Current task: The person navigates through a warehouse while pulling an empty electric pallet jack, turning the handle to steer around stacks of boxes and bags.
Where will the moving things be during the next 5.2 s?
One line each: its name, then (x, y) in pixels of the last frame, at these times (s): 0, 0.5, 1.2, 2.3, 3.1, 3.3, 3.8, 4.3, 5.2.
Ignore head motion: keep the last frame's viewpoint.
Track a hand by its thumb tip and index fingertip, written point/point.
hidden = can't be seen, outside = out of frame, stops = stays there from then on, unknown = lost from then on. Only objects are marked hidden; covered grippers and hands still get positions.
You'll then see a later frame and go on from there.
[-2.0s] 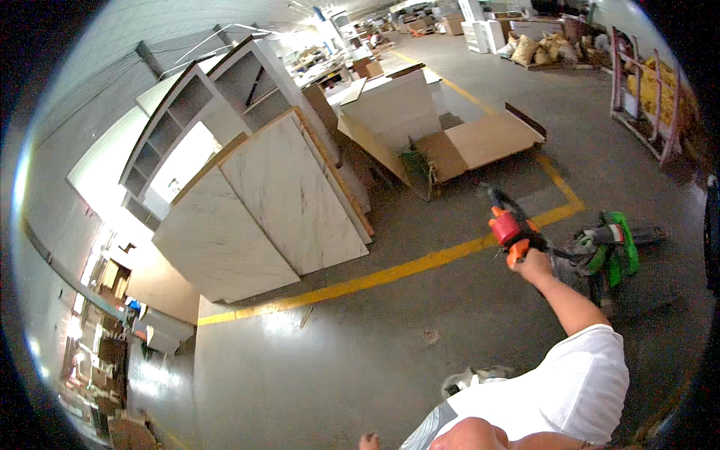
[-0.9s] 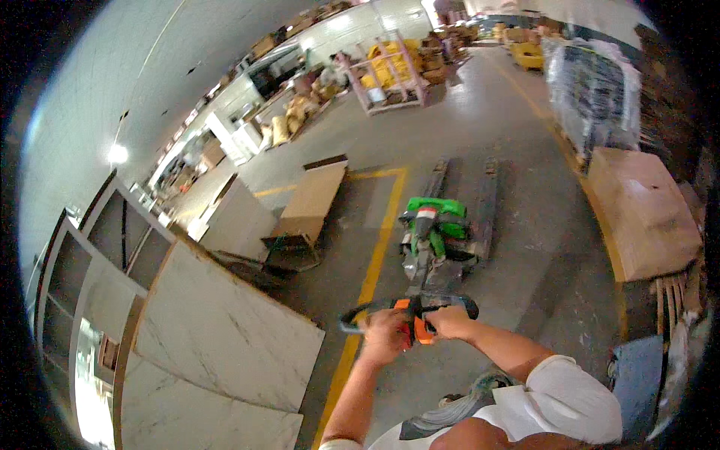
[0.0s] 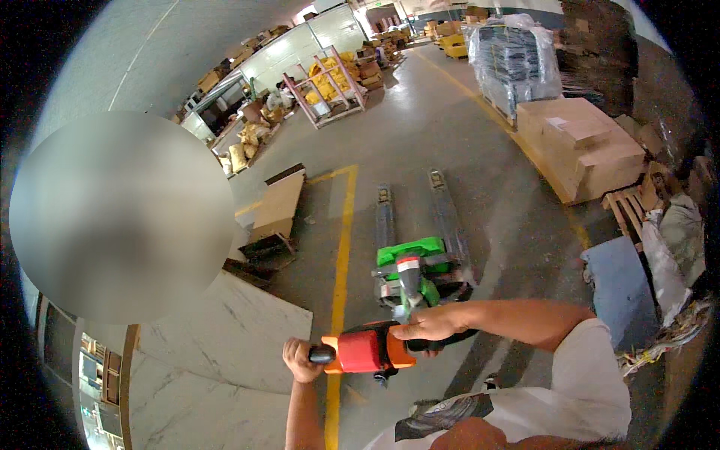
green electric pallet jack: (413, 270) (404, 302) (369, 322) (500, 162) (471, 151) (472, 147) (472, 141) (440, 131) (395, 128)
left hand: (322, 349)/(313, 347) (273, 351)/(267, 341) (271, 341)/(276, 329) (500, 196)/(502, 187) (562, 156)/(555, 149) (567, 160)/(558, 152) (557, 159)/(547, 151) (504, 158)/(499, 149) (461, 121)/(455, 120)
right hand: (392, 331)/(411, 353) (299, 392)/(302, 417) (300, 386)/(308, 410) (551, 183)/(554, 185) (567, 140)/(565, 138) (559, 134)/(558, 134) (546, 140)/(548, 139) (508, 135)/(513, 135) (456, 109)/(456, 110)

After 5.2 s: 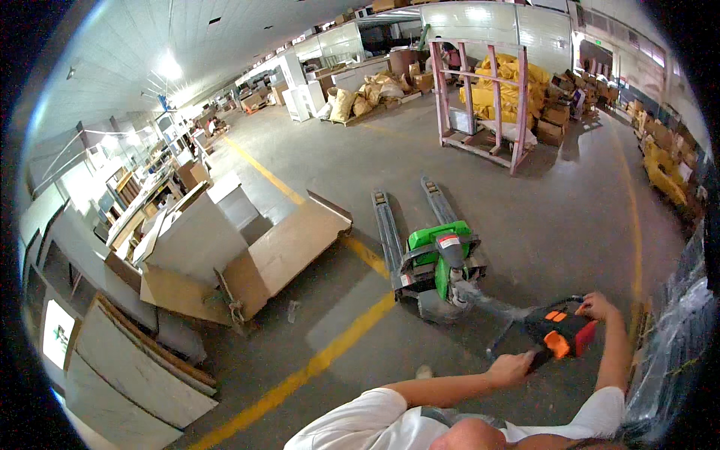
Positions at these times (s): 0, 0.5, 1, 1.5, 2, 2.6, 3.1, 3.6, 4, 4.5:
green electric pallet jack: (441, 256) (415, 219) (392, 183) (376, 159) (374, 142) (380, 122) (387, 109) (399, 104) (410, 98) (428, 92)
left hand: (525, 370)/(526, 354) (497, 323)/(497, 304) (389, 257)/(388, 250) (324, 225)/(323, 218) (318, 196)/(317, 193) (329, 161)/(330, 158) (354, 138)/(354, 136) (358, 127)/(359, 125) (365, 115)/(366, 112) (392, 108)/(393, 106)
right hand: (574, 312)/(577, 308) (533, 263)/(539, 265) (434, 217)/(450, 223) (370, 191)/(389, 206) (357, 170)/(375, 186) (361, 142)/(374, 153) (381, 124)/(392, 134) (384, 120)/(391, 125) (381, 108)/(387, 119) (406, 99)/(412, 106)

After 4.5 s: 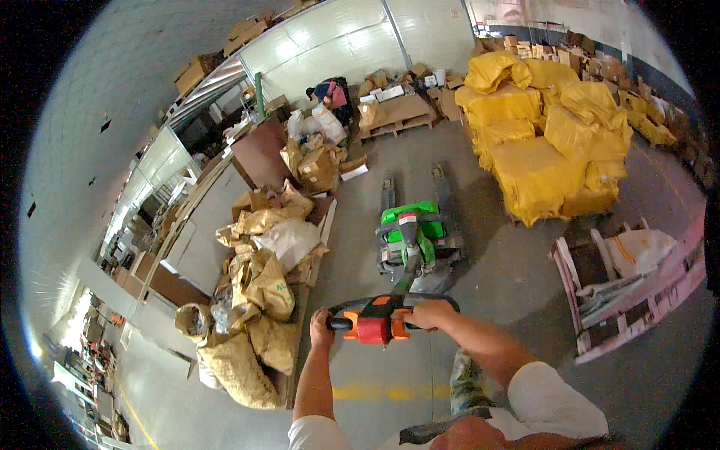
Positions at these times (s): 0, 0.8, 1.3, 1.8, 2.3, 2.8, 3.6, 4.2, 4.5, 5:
green electric pallet jack: (413, 234) (405, 172) (400, 146) (396, 134) (393, 125) (391, 118) stops
left hand: (331, 323)/(330, 317) (385, 251)/(384, 243) (385, 207)/(384, 200) (365, 186)/(365, 181) (367, 169)/(367, 164) (367, 159)/(365, 154) (371, 155)/(369, 151) (412, 149)/(409, 149) (418, 147)/(416, 148) (428, 143)/(424, 145)
right hand: (396, 317)/(427, 328) (443, 225)/(455, 224) (433, 178)/(443, 180) (406, 163)/(421, 168) (401, 143)/(415, 150) (397, 129)/(400, 140) (401, 138)/(402, 142) (429, 126)/(428, 127) (428, 124)/(425, 129) (435, 123)/(434, 130)

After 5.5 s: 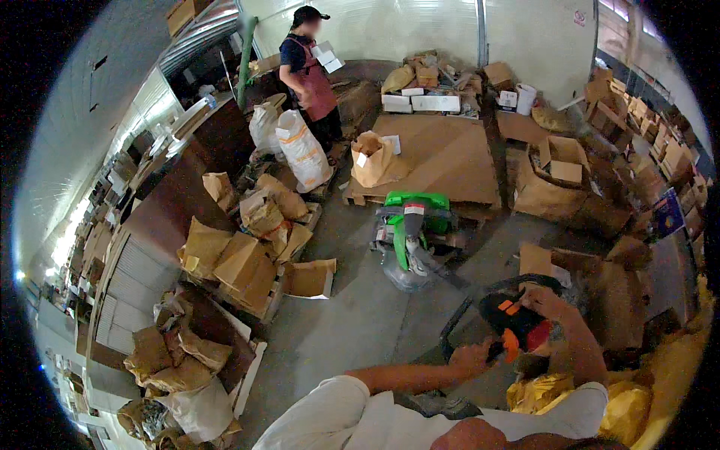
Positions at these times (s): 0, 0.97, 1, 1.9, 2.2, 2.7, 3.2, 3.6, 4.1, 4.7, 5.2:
green electric pallet jack: (415, 225) (404, 216) (404, 215) (396, 213) (391, 212) (388, 200) (391, 205) (392, 206) (396, 216) (389, 247) (375, 291)
wooden pallet with cardboard sheets and a paper bag: (428, 160) (428, 160) (428, 160) (428, 160) (428, 160) (428, 160) (428, 160) (428, 160) (417, 159) (415, 179) (410, 203)
left hand: (491, 363)/(486, 338) (463, 330)/(453, 314) (460, 328)/(450, 313) (369, 325)/(359, 314) (364, 321)/(353, 308) (365, 313)/(352, 299) (365, 311)/(354, 297) (365, 307)/(352, 292) (362, 334)/(348, 320) (350, 366)/(338, 352) (321, 398)/(311, 383)
right hand: (518, 299)/(516, 301) (492, 279)/(491, 279) (489, 278)/(488, 278) (419, 296)/(410, 289) (416, 289)/(408, 289) (423, 276)/(406, 277) (431, 306)/(430, 287) (436, 313)/(441, 292) (443, 331)/(438, 315) (434, 375)/(437, 359) (395, 421)/(399, 408)

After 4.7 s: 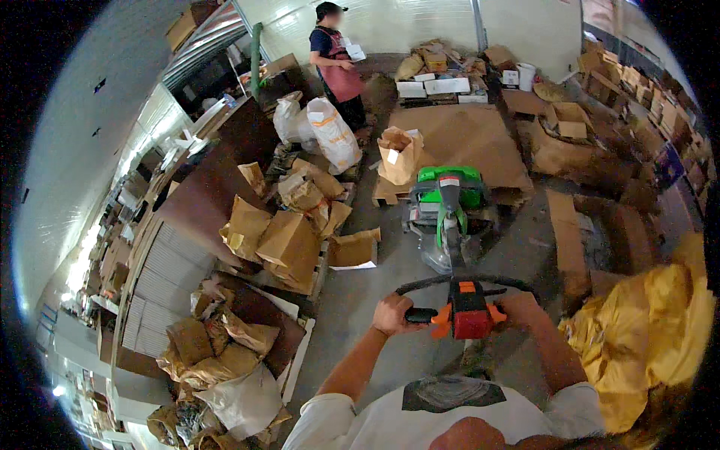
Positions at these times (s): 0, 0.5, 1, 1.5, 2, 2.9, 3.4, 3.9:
green electric pallet jack: (448, 201) (444, 238) (439, 285) (423, 357) (402, 427) outside outside hidden
wooden pallet with cardboard sheets and a paper bag: (454, 148) (456, 169) (458, 201) (452, 256) (441, 327) outside outside outside
left hand: (420, 322)/(408, 308) (391, 362)/(381, 347) (368, 403)/(358, 391) outside/(354, 444) outside outside outside unknown
right hand: (499, 323)/(499, 307) (469, 373)/(471, 358) (439, 423)/(449, 408) outside outside outside outside unknown

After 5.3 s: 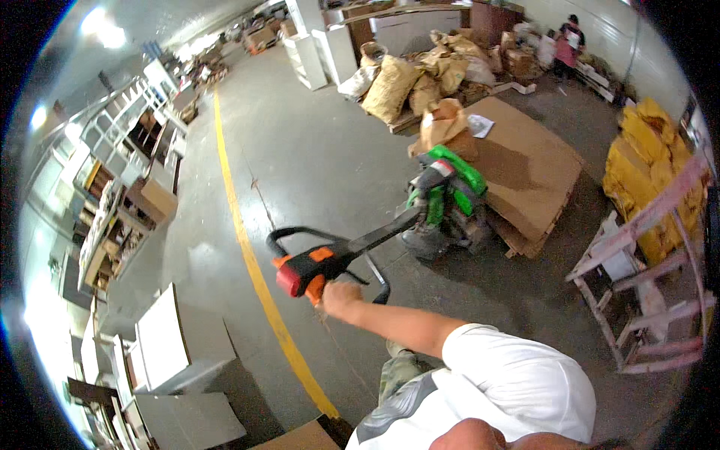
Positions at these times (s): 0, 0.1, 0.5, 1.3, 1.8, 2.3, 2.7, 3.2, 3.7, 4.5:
green electric pallet jack: (446, 193) (452, 194) (445, 235) (475, 397) outside outside outside outside hidden hidden
wooden pallet with cardboard sheets and a paper bag: (515, 169) (522, 169) (534, 197) (567, 342) (573, 425) outside outside outside hidden hidden
left hand: (340, 429)/(342, 431) (350, 428)/(352, 429) (356, 441)/(356, 441) outside outside outside outside outside unknown
right hand: (320, 304)/(335, 293) (323, 310)/(335, 297) (334, 386)/(342, 368) outside outside outside outside outside unknown

